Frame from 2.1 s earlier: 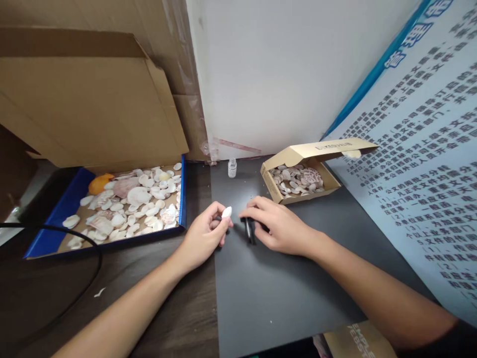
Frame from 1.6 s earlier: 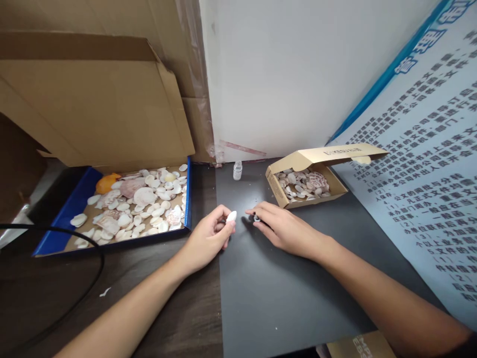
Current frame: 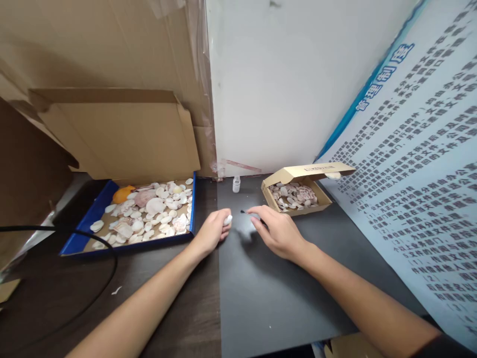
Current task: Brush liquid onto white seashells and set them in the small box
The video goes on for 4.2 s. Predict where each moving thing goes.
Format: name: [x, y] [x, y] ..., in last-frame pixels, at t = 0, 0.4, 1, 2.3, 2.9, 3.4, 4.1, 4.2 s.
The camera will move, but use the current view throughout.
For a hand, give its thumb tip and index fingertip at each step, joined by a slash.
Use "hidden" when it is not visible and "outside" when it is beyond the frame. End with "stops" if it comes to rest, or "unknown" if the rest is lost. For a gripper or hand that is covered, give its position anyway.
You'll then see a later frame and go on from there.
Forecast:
black-capped applicator brush: [252, 215] [249, 180] [254, 164] [247, 175] [247, 175] [248, 171] [242, 170] [243, 169]
right hand: [253, 218]/[246, 214] [249, 180]/[249, 185] [249, 164]/[250, 173] [241, 177]/[246, 178] [246, 180]/[247, 181] [243, 173]/[246, 171] [237, 175]/[241, 168] [238, 174]/[243, 166]

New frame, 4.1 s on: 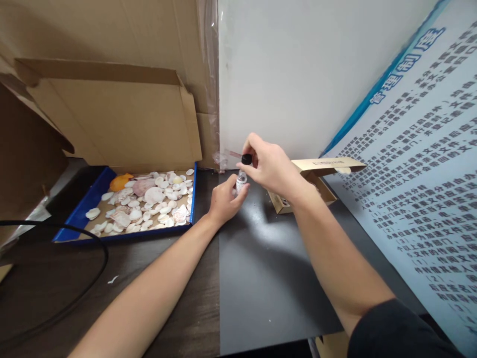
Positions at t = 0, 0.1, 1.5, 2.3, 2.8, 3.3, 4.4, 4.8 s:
black-capped applicator brush: [247, 161] [248, 160] [267, 148] [261, 207] [259, 218] [260, 224] stops
left hand: [247, 186]/[240, 191] [246, 185]/[239, 190] [242, 178]/[239, 176] [243, 222]/[239, 224] [245, 219]/[235, 226] stops
right hand: [241, 166]/[246, 159] [242, 165]/[248, 156] [258, 148]/[259, 150] [257, 202]/[258, 207] [259, 221]/[254, 220] [257, 230]/[248, 225] stops

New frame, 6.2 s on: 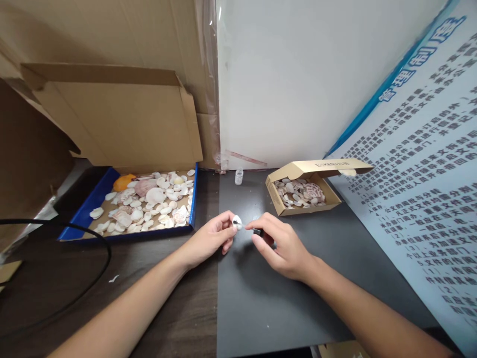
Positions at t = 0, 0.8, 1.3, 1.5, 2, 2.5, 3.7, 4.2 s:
black-capped applicator brush: [256, 232] [255, 228] [258, 224] [259, 219] [258, 220] [260, 219] [256, 225] [257, 229]
left hand: [241, 226]/[235, 229] [243, 227]/[237, 231] [241, 222]/[232, 225] [240, 221]/[231, 225] [238, 219]/[231, 225] [237, 218]/[229, 223] [235, 219]/[224, 225] [237, 222]/[225, 226]
right hand: [255, 233]/[247, 228] [254, 231]/[247, 227] [255, 226]/[247, 218] [254, 226]/[248, 219] [253, 227]/[249, 220] [256, 226]/[251, 222] [254, 231]/[249, 228] [255, 233]/[251, 230]

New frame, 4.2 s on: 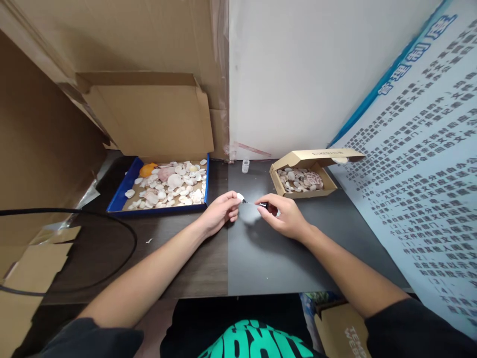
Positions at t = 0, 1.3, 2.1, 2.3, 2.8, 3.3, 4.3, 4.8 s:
black-capped applicator brush: [261, 205] [263, 204] [263, 200] [263, 200] [262, 206] [260, 204] [261, 219] [261, 216]
white seashell: [240, 197] [241, 196] [240, 196] [240, 196] [241, 197] [221, 188] hidden hidden
left hand: [244, 199]/[234, 203] [243, 198]/[236, 201] [244, 199]/[235, 202] [244, 199]/[235, 202] [243, 199]/[234, 202] [219, 189]/[215, 195] [308, 193]/[312, 180] [304, 179]/[300, 171]
right hand: [259, 208]/[256, 206] [260, 206]/[256, 203] [260, 205]/[255, 202] [259, 206]/[254, 202] [258, 209]/[254, 207] [257, 208]/[253, 206] [251, 218]/[248, 208] [251, 219]/[254, 220]

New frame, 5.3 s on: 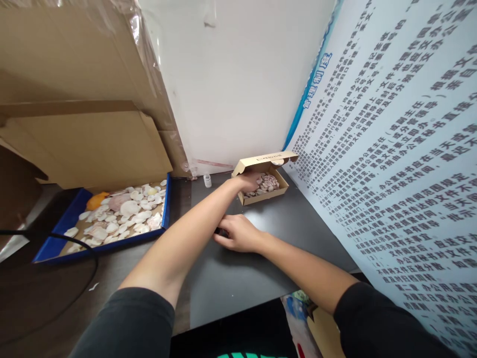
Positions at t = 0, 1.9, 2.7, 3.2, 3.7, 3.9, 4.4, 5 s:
black-capped applicator brush: [221, 232] [222, 231] [226, 210] [221, 216] [220, 216] [219, 221] [222, 215] [220, 220]
white seashell: hidden hidden [195, 201] [201, 214] [204, 214] stops
left hand: [255, 188]/[260, 186] [259, 193]/[260, 191] [202, 203]/[196, 205] [207, 214]/[203, 221] stops
right hand: [212, 237]/[211, 233] [213, 236]/[213, 233] [220, 216]/[219, 216] [216, 222]/[215, 222] [216, 223]/[215, 221] [215, 224]/[214, 223] [218, 220]/[218, 216] [216, 222]/[218, 219]

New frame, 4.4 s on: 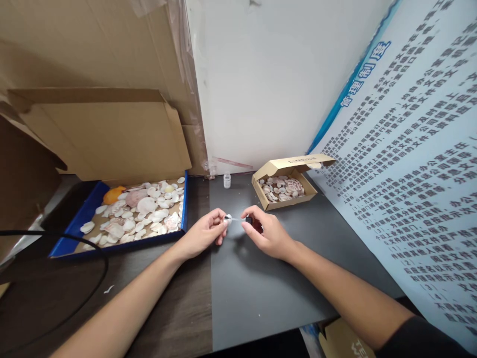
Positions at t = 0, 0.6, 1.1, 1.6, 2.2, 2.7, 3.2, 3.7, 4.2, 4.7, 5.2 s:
left hand: [233, 221]/[226, 224] [232, 222]/[225, 225] [231, 222]/[225, 225] [230, 219]/[223, 221] [230, 220]/[224, 223] [231, 221]/[224, 223] [231, 221]/[225, 223] [225, 217]/[215, 218] [222, 216]/[216, 216] [224, 217]/[217, 218] [227, 218]/[220, 220]
right hand: [243, 225]/[242, 221] [241, 228]/[243, 225] [241, 232]/[241, 227] [241, 226]/[241, 221] [241, 227]/[244, 223] [240, 230]/[244, 226] [239, 229]/[244, 225] [237, 232]/[242, 228] [237, 235]/[243, 231] [239, 233]/[246, 229] [242, 229]/[249, 227]

